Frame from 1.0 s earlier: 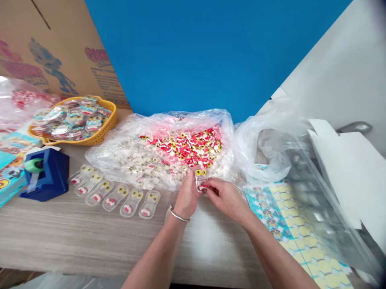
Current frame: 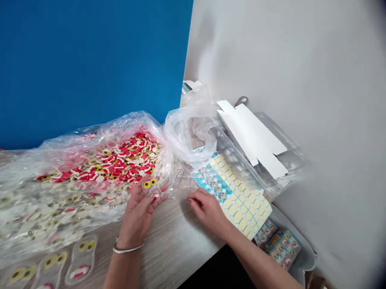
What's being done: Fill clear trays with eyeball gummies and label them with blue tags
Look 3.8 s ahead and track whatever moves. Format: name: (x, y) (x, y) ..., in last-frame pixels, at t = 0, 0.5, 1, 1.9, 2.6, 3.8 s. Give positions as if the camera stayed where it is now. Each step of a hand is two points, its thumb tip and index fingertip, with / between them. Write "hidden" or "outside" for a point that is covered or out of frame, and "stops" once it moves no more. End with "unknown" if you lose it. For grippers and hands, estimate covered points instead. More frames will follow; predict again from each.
clear tray with eyeball and mouth gummies: (153, 190) (189, 199) (187, 199) (185, 197) (184, 204) (189, 242)
clear plastic tray lid: hidden hidden hidden (199, 184) (202, 197) (191, 243)
left hand: (155, 190)/(148, 176) (191, 198)/(184, 183) (188, 197)/(184, 186) (174, 190)/(182, 182) (184, 198)/(182, 192) (196, 252)/(190, 221)
right hand: (192, 201)/(187, 203) (210, 160)/(206, 157) (187, 134)/(189, 133) (205, 172)/(207, 177) (207, 192)/(210, 194) (190, 244)/(192, 242)

